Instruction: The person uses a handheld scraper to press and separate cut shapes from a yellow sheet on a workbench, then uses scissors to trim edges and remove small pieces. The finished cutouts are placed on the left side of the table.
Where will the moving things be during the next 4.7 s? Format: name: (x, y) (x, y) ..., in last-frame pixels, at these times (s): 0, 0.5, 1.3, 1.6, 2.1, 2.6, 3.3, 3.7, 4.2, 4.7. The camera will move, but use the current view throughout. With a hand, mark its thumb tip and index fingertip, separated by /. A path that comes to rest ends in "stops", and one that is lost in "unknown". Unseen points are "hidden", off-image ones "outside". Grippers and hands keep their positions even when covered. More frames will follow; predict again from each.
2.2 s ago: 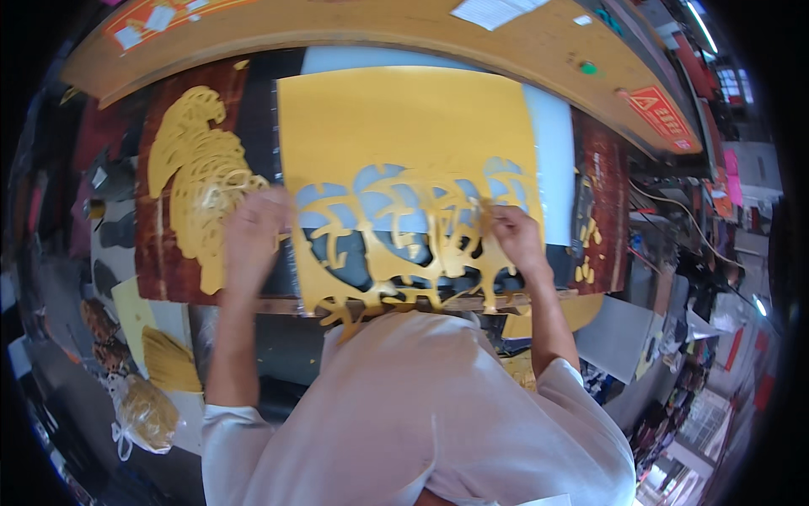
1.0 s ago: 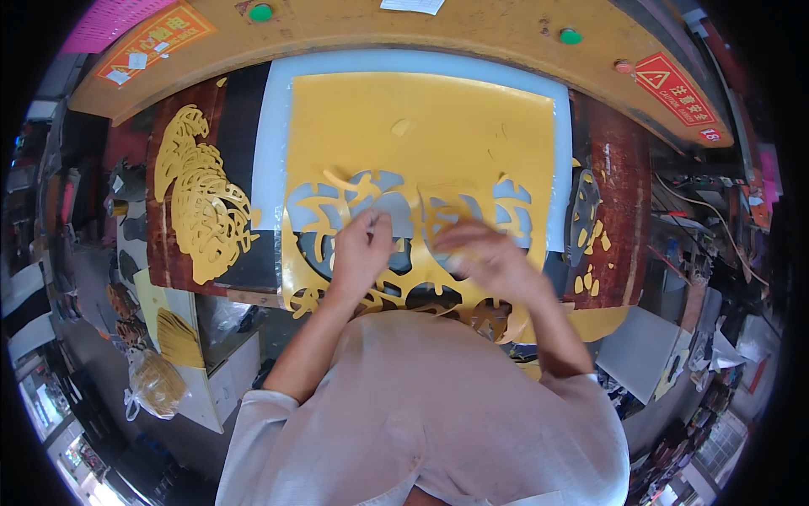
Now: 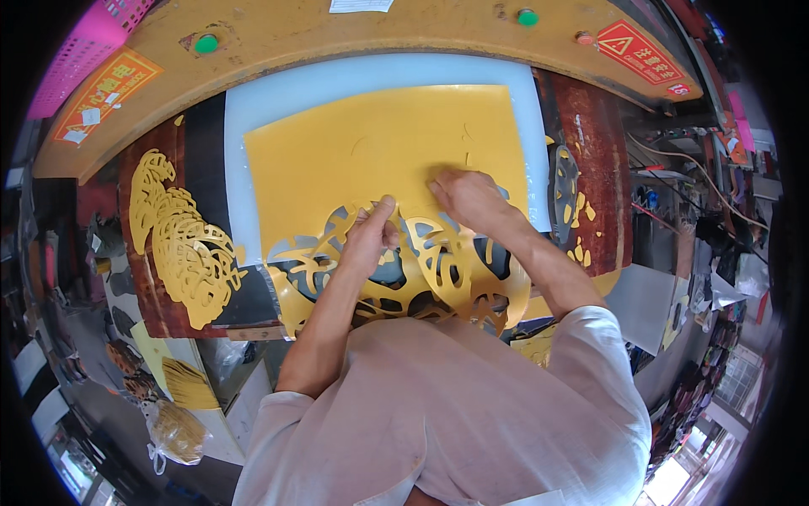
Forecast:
large yellow sheet: (386, 190) (392, 182) (400, 183) (386, 180) (373, 184) (371, 179) (379, 178) (381, 182) (377, 173) (373, 177)
yellow lattice cutout: (440, 250) (423, 258) (411, 260) (393, 244) (416, 260) (420, 257) (410, 263) (412, 264) (402, 257) (406, 258)
left hand: (389, 195)/(394, 212) (366, 198)/(384, 196) (413, 193)/(401, 189) (363, 216)/(369, 227) (397, 235)/(399, 221) (404, 219)/(392, 185) (389, 190)/(386, 193) (381, 171)/(373, 200) (379, 175)/(378, 193) (384, 204)/(389, 188)
right hand: (431, 191)/(441, 195) (456, 193)/(453, 195) (437, 207)/(426, 208) (436, 194)/(436, 211) (395, 209)/(404, 220) (399, 197)/(412, 214) (404, 226)/(421, 232) (435, 239)/(428, 232) (379, 219)/(392, 223) (389, 207)/(388, 218)

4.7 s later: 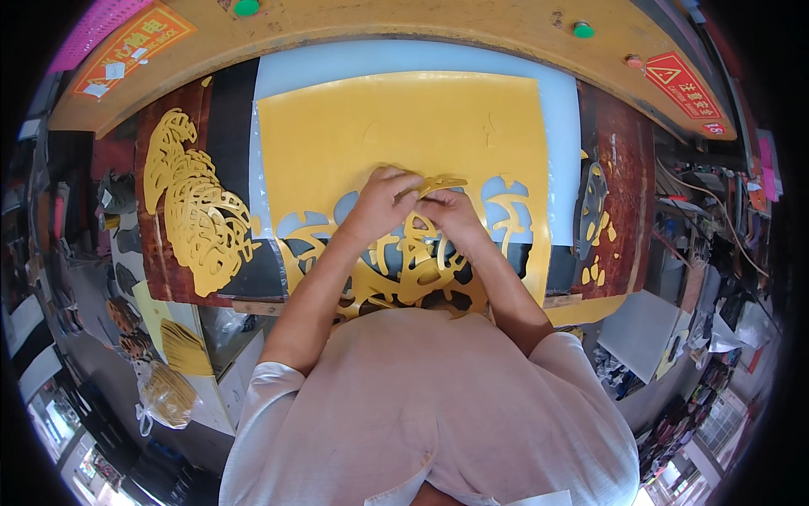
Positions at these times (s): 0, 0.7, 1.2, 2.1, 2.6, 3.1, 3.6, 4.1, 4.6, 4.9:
large yellow sheet: (404, 164) (406, 162) (403, 173) (412, 178) (419, 169) (417, 178) stops
teal-handled scissors: hidden hidden hidden hidden outside outside (430, 216) (442, 252) (456, 200) (460, 201)
yellow lattice cutout: (425, 250) (427, 249) (429, 255) (426, 267) (429, 259) (432, 267) stops
left hand: (412, 193)/(420, 177) (421, 184)/(406, 186) (410, 207)/(401, 209) (402, 202)/(395, 195) (408, 192)/(397, 170) (397, 197)/(398, 202) (414, 218)/(426, 220) (424, 266)/(427, 244) (368, 186)/(390, 192) (368, 185)/(381, 190)
right hand: (417, 198)/(414, 208) (432, 181)/(419, 194) (433, 174)/(422, 198) (432, 196)/(428, 203) (447, 210)/(458, 218) outside (445, 235)/(435, 220) (422, 269)/(446, 236) (446, 213)/(462, 193) (448, 215)/(459, 193)

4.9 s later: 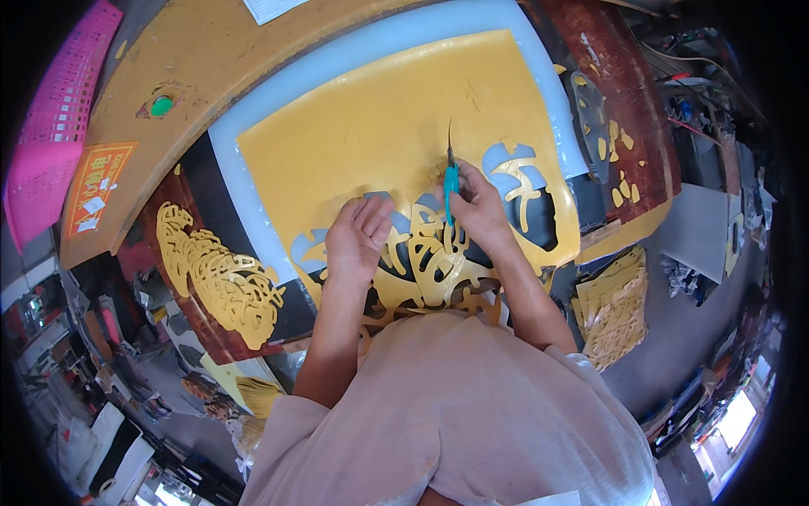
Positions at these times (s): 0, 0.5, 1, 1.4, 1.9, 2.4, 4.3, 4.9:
large yellow sheet: (404, 167) (404, 167) (404, 167) (404, 167) (413, 164) (415, 171) (417, 183) (414, 182)
teal-handled scissors: (451, 173) (448, 173) (447, 169) (445, 171) (427, 247) (435, 254) stops
yellow lattice cutout: (436, 253) (436, 253) (436, 253) (436, 253) (412, 249) (415, 262) (420, 258) (422, 253)
left hand: (353, 197)/(370, 195) (342, 182)/(373, 180) (357, 178)/(377, 180) (374, 163)/(388, 169) (391, 177)/(391, 192) (398, 190)/(399, 202) (416, 214)/(427, 226) (417, 215)/(431, 226)
right hand: (442, 193)/(448, 165) (437, 192)/(443, 165) (441, 188)/(444, 158) (435, 190)/(441, 162) (412, 265)/(418, 239) (420, 261)/(433, 243) (421, 246)/(427, 250) (418, 250)/(435, 253)

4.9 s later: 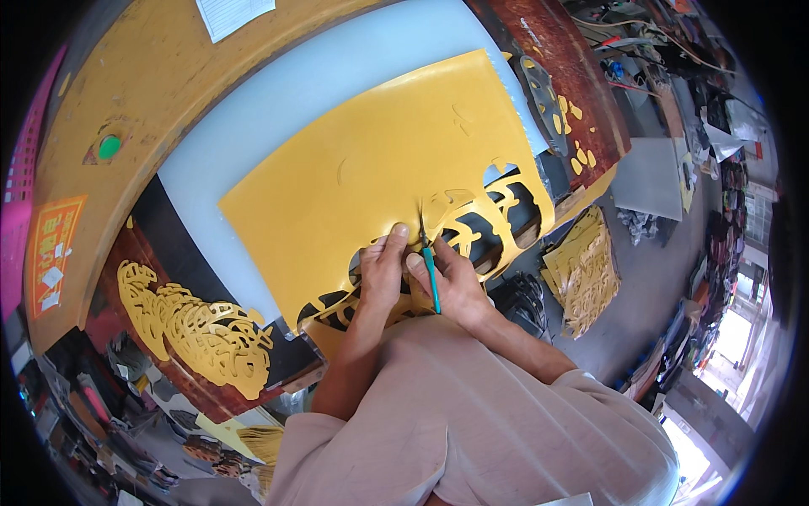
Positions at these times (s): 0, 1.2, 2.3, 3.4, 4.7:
large yellow sheet: (382, 190) (382, 190) (398, 183) (390, 182) (401, 225)
teal-handled scissors: (427, 254) (423, 242) (474, 181) (445, 176) (477, 230)
yellow lattice cutout: (412, 259) hidden (434, 231) (448, 243) (428, 255)
left hand: (397, 222)/(412, 230) (400, 231)/(407, 243) (423, 207)/(418, 208) (415, 224)/(420, 222) (423, 260)/(433, 228)
right hand: (408, 256)/(421, 257) (421, 221)/(406, 243) (474, 198)/(480, 196) (450, 187)/(461, 192) (467, 259)/(446, 217)

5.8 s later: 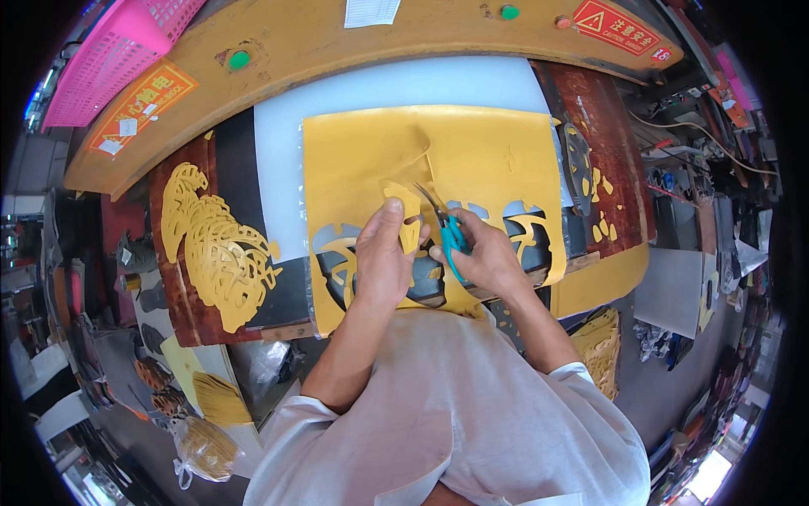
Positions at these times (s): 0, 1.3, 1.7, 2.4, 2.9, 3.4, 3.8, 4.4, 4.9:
teal-handled scissors: (446, 229) (453, 251) stops
yellow lattice cutout: (404, 215) (405, 222) (405, 224) (413, 225) stops
left hand: (388, 202)/(405, 202) (413, 222)/(422, 214) (416, 222)/(426, 224) (422, 223)/(432, 223) (422, 224)/(430, 226) (421, 226)/(430, 227) stops
right hand: (444, 252)/(449, 219) (437, 279)/(438, 215) (445, 278)/(435, 228) (446, 279)/(437, 226) (446, 276)/(436, 231) stops

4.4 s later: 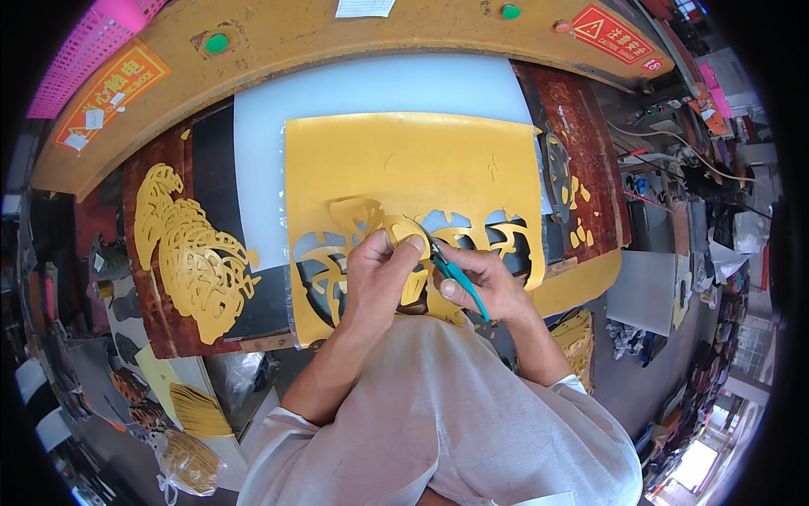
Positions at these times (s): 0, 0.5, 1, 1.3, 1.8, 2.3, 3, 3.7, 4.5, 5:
teal-handled scissors: (444, 262) (444, 262) (448, 266) (448, 266) (446, 266) (453, 256) (449, 263) (458, 241) (443, 269) (442, 268)
right hand: (436, 290)/(427, 246) (437, 289)/(428, 244) (440, 292)/(432, 248) (441, 293)/(434, 249) (438, 291)/(429, 249) (441, 276)/(436, 238) (439, 297)/(435, 245) (446, 260)/(446, 225) (437, 291)/(432, 233) (436, 290)/(432, 234)

